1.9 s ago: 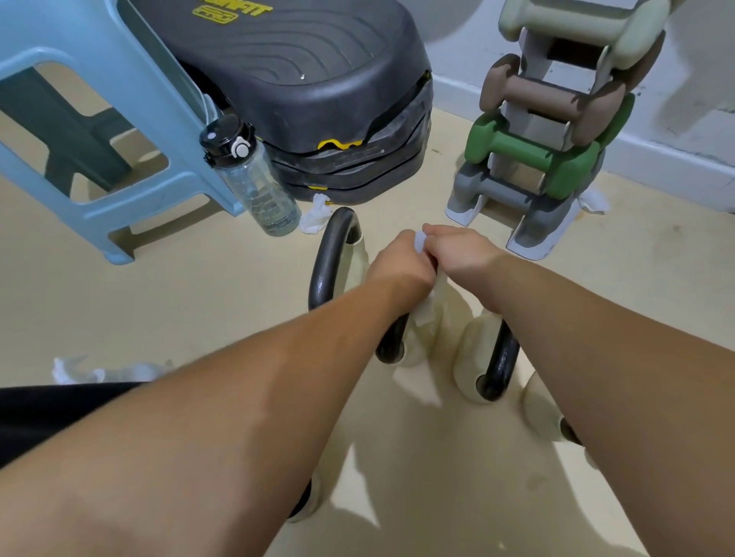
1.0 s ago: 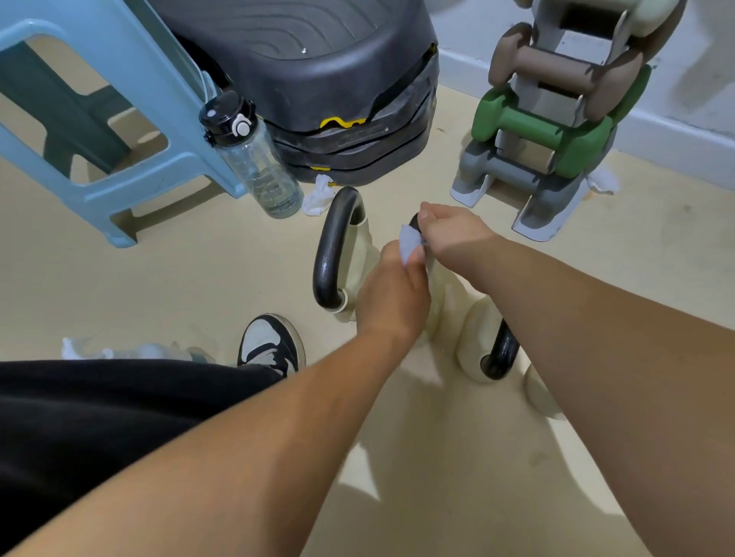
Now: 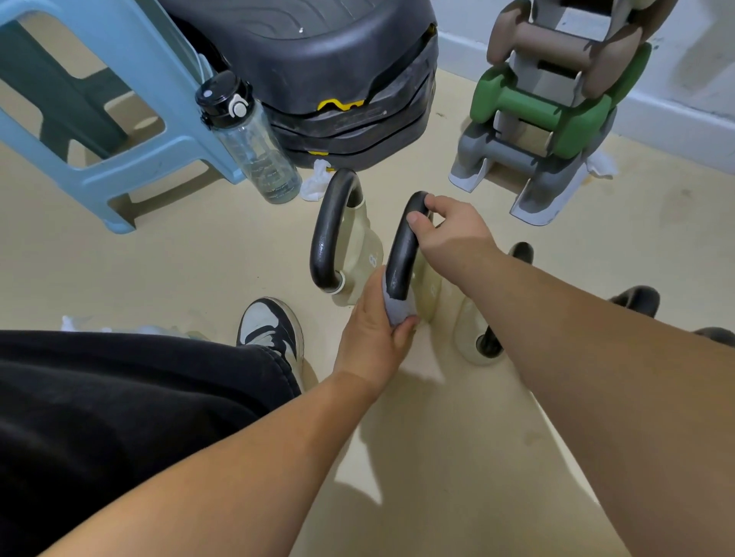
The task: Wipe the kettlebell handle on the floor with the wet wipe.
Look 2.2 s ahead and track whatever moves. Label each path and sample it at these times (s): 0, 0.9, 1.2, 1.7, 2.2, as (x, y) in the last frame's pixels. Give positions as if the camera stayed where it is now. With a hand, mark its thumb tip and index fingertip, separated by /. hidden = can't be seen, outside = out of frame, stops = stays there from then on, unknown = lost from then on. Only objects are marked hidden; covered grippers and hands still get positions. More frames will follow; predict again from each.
white wet wipe: (399, 308) hidden hidden (410, 268) (422, 247)
left hand: (414, 314)/(388, 264) (422, 217)/(416, 207) (430, 209)/(432, 208) (420, 279)/(400, 239) (440, 209)/(430, 230)
right hand: (414, 212)/(421, 205) (456, 190)/(447, 202) (470, 201)/(458, 199) (434, 201)/(427, 220) (433, 195)/(432, 222)

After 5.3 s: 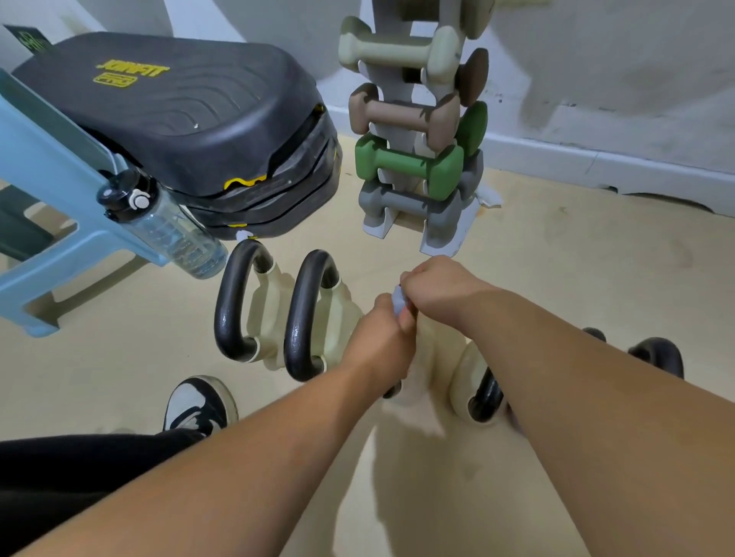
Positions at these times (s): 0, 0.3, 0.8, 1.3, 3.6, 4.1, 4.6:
white wet wipe: (400, 301) (403, 339) (410, 304) (415, 366) hidden (401, 322) hidden
small cream kettlebell with black handle: (411, 350) (415, 341) (419, 335) (399, 361) hidden (389, 384) (378, 367)
left hand: (412, 308)/(411, 311) (411, 362)/(384, 313) (413, 335)/(407, 299) (400, 304)/(393, 306) (428, 326)/(438, 323) (351, 363)/(358, 319) (347, 366)/(363, 344)
right hand: (409, 287)/(409, 299) (414, 283)/(426, 293) (418, 276)/(417, 296) (412, 278)/(412, 300) (428, 315)/(409, 309) (432, 302)/(437, 303) unknown

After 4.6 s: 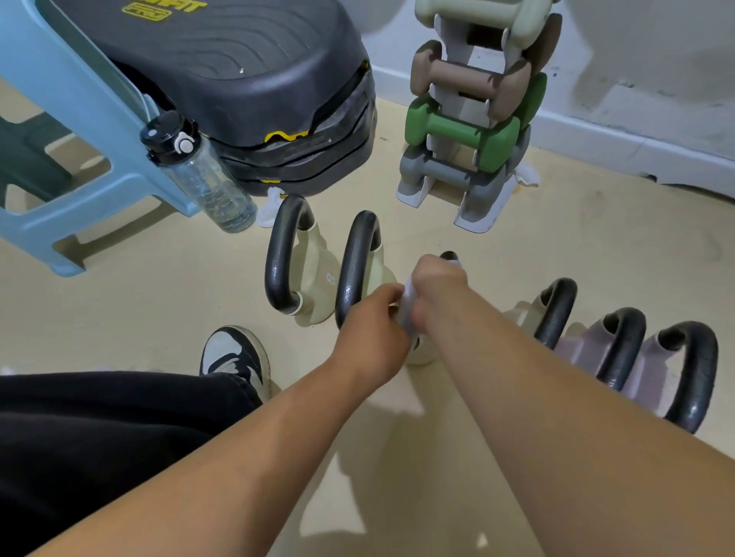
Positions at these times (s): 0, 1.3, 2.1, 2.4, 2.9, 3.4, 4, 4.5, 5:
white wet wipe: hidden (435, 283) (432, 285) (434, 282) (436, 272) (437, 283) (420, 313) (439, 268) (446, 257)
small cream kettlebell with black handle: (427, 327) (432, 318) (427, 317) (436, 303) (428, 316) (432, 307) (421, 327) (416, 334) (414, 322)
left hand: (399, 324)/(415, 305) (405, 350)/(415, 341) (409, 358)/(417, 350) (384, 363)/(396, 364) (395, 353)/(403, 327) (390, 373)/(409, 362) (395, 359)/(400, 335) (390, 367)/(399, 342) (391, 350)/(401, 342)

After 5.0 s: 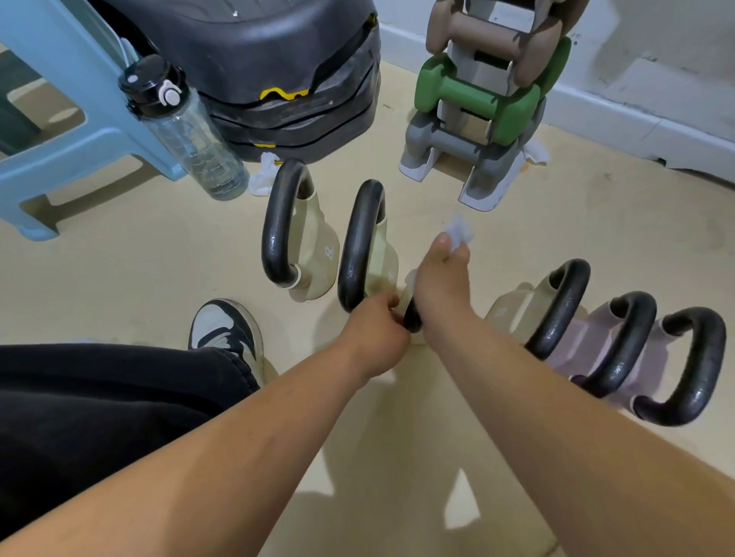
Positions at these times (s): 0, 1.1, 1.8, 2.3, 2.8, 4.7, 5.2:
white wet wipe: (457, 233) (434, 280) (499, 357) (514, 293) (601, 300) (542, 286) (543, 278)
small cream kettlebell with black handle: (418, 301) (432, 288) (441, 285) stops
small cream kettlebell with black handle: (540, 310) (540, 310) (540, 310) (540, 310) (593, 326) (539, 309) (534, 322)
left hand: (394, 329)/(405, 321) (407, 333)/(408, 340) (497, 308)/(516, 334) (493, 211)/(484, 236) (586, 304)/(590, 302) (544, 299)/(534, 249) unknown
right hand: (443, 240)/(434, 246) (405, 314)/(429, 290) (489, 331)/(482, 321) (646, 270)/(628, 275) (599, 262)/(586, 255) (559, 248)/(541, 241) unknown

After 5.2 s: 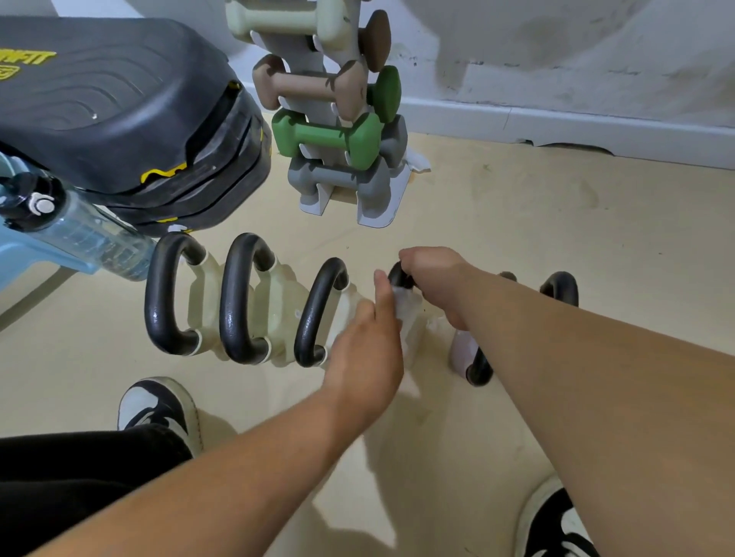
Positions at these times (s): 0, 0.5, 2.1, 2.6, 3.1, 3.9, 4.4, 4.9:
white wet wipe: (411, 283) (414, 275) hidden (380, 332) (389, 288) (385, 311) (383, 325) (361, 318)
small cream kettlebell with black handle: (403, 328) (404, 341) (386, 337) (386, 323) (397, 316) (402, 346) (387, 328) (387, 381)

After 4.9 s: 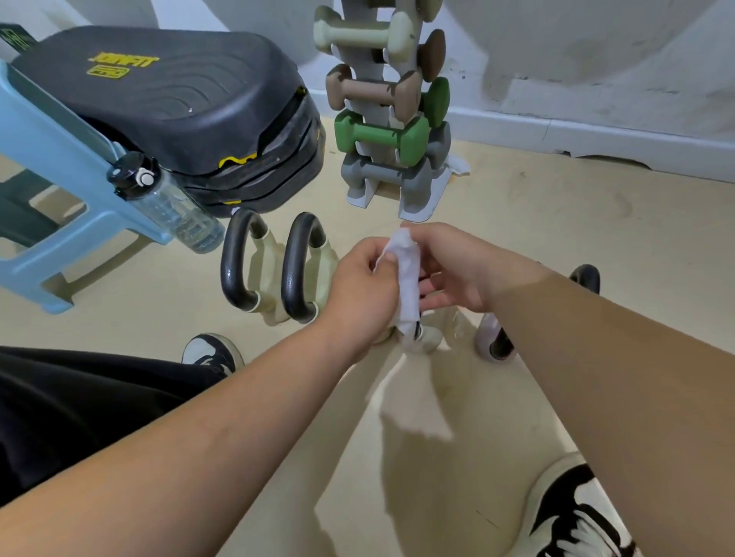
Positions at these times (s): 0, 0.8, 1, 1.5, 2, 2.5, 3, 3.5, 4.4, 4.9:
white wet wipe: (404, 279) (420, 280) (423, 280) (430, 281) (409, 272) (411, 336) (440, 320) (452, 325) (510, 315) (494, 302)
small cream kettlebell with black handle: (423, 331) (411, 320) (421, 303) (425, 292) (417, 292) (426, 286) stops
lilac kettlebell with black handle: (496, 335) (496, 335) (496, 335) (496, 335) (496, 335) (496, 335) (496, 335) (508, 316) (506, 318) (483, 298)
left hand: (390, 253)/(406, 254) (384, 337)/(400, 325) (382, 337)/(399, 318) (383, 356)/(401, 344) (381, 346)/(392, 337) (387, 349)/(397, 343) (438, 286)/(451, 298) (444, 304)/(459, 308) (502, 299)/(502, 305) (485, 303)/(484, 298)
right hand: (400, 237)/(390, 265) (404, 267)/(413, 247) (416, 252)/(415, 257) (401, 319)/(395, 289) (412, 282)/(421, 275) (426, 305)/(415, 308) (446, 314)/(440, 308) (538, 270)/(536, 272) (529, 272)/(524, 272) (482, 258)/(482, 264)

